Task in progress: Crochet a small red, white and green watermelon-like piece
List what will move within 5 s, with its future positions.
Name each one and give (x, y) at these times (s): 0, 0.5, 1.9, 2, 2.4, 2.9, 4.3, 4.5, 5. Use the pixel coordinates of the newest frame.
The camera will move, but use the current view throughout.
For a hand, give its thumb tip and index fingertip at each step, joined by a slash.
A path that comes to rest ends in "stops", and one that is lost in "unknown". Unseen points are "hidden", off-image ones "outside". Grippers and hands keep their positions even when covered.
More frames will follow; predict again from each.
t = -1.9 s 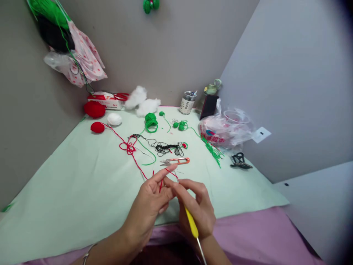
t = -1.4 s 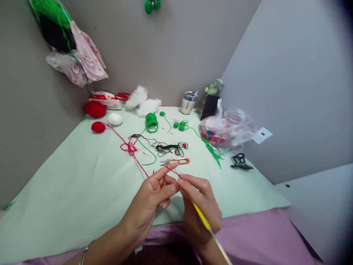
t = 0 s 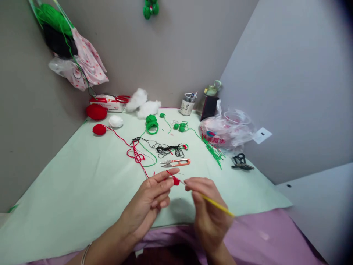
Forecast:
yellow-handled crochet hook: (217, 205) (216, 190) (212, 187) (210, 211) (214, 183) (196, 228) (220, 200) (218, 191) (220, 189)
small red crochet piece: (175, 181) (178, 183) (181, 186) (180, 185) (179, 184) (181, 188) (178, 182) (181, 184) (179, 189)
red yarn strand: (137, 158) (138, 157) (141, 158) (142, 158) (141, 158) (143, 158) (144, 161) stops
left hand: (180, 178)/(181, 171) (181, 179)/(178, 164) (182, 185)/(162, 157) (181, 183)/(159, 155) (180, 180)/(172, 160) (183, 182)/(176, 165) (182, 180)/(182, 171) (182, 180)/(177, 162) (180, 181)/(180, 167)
right hand: (192, 189)/(183, 184) (195, 183)/(187, 182) (193, 183)/(184, 184) (186, 188)/(179, 182) (198, 181)/(189, 182) (186, 196)/(176, 190) (197, 187)/(189, 183) (195, 184)/(188, 183) (200, 185)/(189, 185)

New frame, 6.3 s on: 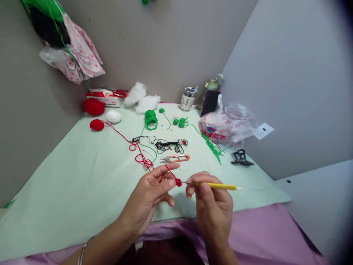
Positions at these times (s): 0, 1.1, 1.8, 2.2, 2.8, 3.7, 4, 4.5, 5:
yellow-handled crochet hook: (220, 186) (222, 194) (215, 191) (220, 188) (221, 184) (215, 183) (221, 183) (223, 186) (220, 184)
small red crochet piece: (178, 183) (177, 186) (181, 183) (175, 180) (171, 176) (175, 178) (171, 176) stops
left hand: (181, 178)/(179, 164) (179, 179)/(177, 163) (183, 181)/(182, 169) (178, 175)/(177, 169) (175, 173)/(174, 161) (183, 180)/(180, 165) (177, 176)/(176, 162) (177, 176)/(177, 163) (180, 177)/(179, 165)
right hand: (198, 181)/(189, 181) (197, 188)/(186, 183) (190, 183)/(181, 182) (198, 181)/(190, 179) (201, 179)/(192, 179) (195, 177)/(189, 175) (204, 177)/(195, 177) (203, 180)/(194, 180) (200, 179)/(192, 179)

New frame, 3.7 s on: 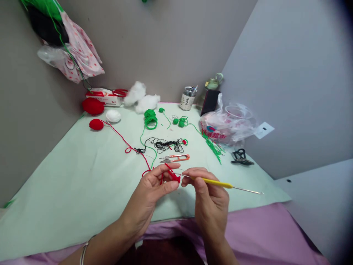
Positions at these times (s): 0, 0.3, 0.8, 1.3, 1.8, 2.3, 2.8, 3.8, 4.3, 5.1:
yellow-handled crochet hook: (215, 183) (221, 182) (222, 185) (220, 184) (220, 188) (212, 182) (204, 181) (262, 220) (207, 225) (224, 203)
small red crochet piece: (175, 177) (170, 175) (170, 175) (171, 175) (171, 177) (174, 178) (169, 185) outside (170, 240) (195, 189)
red yarn strand: (146, 160) (145, 160) (145, 160) (146, 161) (146, 161) (145, 158) (142, 158) (40, 157) (111, 189) (100, 191)
left hand: (183, 179)/(179, 165) (176, 176)/(175, 162) (176, 175)/(176, 163) (179, 176)/(178, 164) (182, 177)/(178, 164) (185, 179)/(178, 157) (172, 175)/(171, 156) unknown
right hand: (195, 176)/(188, 175) (204, 176)/(195, 176) (203, 179)/(193, 179) (200, 178)/(192, 178) (200, 181)/(190, 181) (193, 177)/(186, 176) (186, 176)/(176, 176) outside/(248, 246) (166, 238)/(172, 230) (196, 186)/(199, 189)

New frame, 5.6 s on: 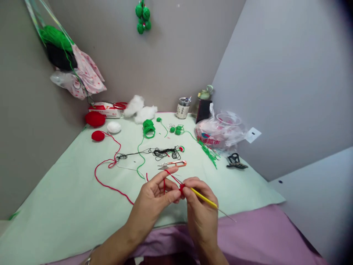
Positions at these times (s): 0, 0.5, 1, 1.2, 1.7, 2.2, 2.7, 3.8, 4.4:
yellow-handled crochet hook: (203, 197) (197, 190) (204, 204) (208, 188) (199, 222) (202, 217) (195, 219) (204, 195) (202, 196)
small red crochet piece: (182, 191) (171, 189) (176, 191) (173, 195) (172, 195) (173, 190) (164, 189) (178, 192) (177, 192)
left hand: (183, 189)/(180, 168) (171, 186)/(167, 166) (177, 189)/(178, 175) (173, 186)/(175, 174) (173, 187)/(175, 175) (177, 186)/(176, 173) stops
right hand: (182, 186)/(184, 188) (176, 186)/(175, 187) (181, 192)/(176, 189) (195, 185)/(183, 191) (180, 200)/(170, 193) (180, 196)/(170, 191) (179, 194)/(170, 191) (180, 187)/(181, 188) (183, 187)/(179, 188)

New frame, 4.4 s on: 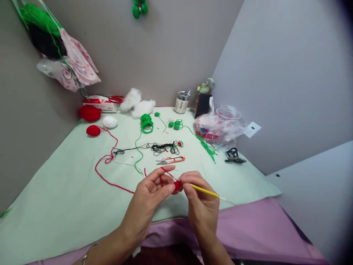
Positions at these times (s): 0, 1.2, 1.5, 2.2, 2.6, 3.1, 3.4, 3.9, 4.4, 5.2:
yellow-handled crochet hook: (204, 191) (184, 228) (217, 191) (209, 186) (212, 189) (217, 198) (217, 194) (213, 183) (200, 190) (202, 202)
left hand: (179, 181)/(175, 167) (175, 179)/(173, 166) (176, 180)/(175, 169) (174, 183)/(175, 170) (178, 184)/(176, 169) (176, 181)/(174, 171) (180, 183)/(177, 168) (171, 175)/(170, 166) (179, 185)/(176, 170) (178, 184)/(176, 172)
right hand: (184, 182)/(180, 183) (175, 197)/(165, 189) (198, 187)/(190, 187) (191, 182)/(182, 184) (193, 184)/(185, 185) (194, 189)/(184, 187) (198, 186)/(190, 185) (201, 180)/(193, 182) (179, 188)/(181, 186) (179, 186)/(180, 189)

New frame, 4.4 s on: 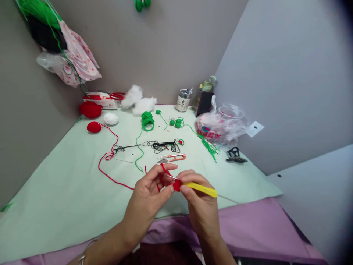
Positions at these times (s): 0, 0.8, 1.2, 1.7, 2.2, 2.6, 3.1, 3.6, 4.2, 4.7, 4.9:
yellow-handled crochet hook: (201, 188) (203, 200) (209, 187) (211, 186) (189, 225) (214, 198) (204, 221) (211, 196) (214, 186) (193, 216) (198, 205)
small red crochet piece: (177, 185) (178, 182) (175, 184) (176, 186) (176, 186) (172, 183) (174, 184) (178, 184) (171, 186) (171, 192) (175, 189)
left hand: (179, 183)/(176, 167) (179, 182)/(176, 170) (176, 179)/(171, 159) (177, 179)/(174, 161) (177, 180)/(175, 167) (174, 176)/(170, 162) (175, 178)/(175, 167) (178, 181)/(178, 170) (175, 179)/(175, 169) (175, 180)/(178, 167) (178, 181)/(173, 163)
right hand: (179, 186)/(182, 184) (179, 184)/(181, 187) (192, 184)/(183, 183) (193, 183)/(185, 184) (178, 194)/(169, 186) (191, 190)/(183, 192) (184, 198)/(174, 188) (188, 186)/(179, 185) (198, 182)/(189, 184) (179, 190)/(171, 182) (180, 187)/(170, 180)

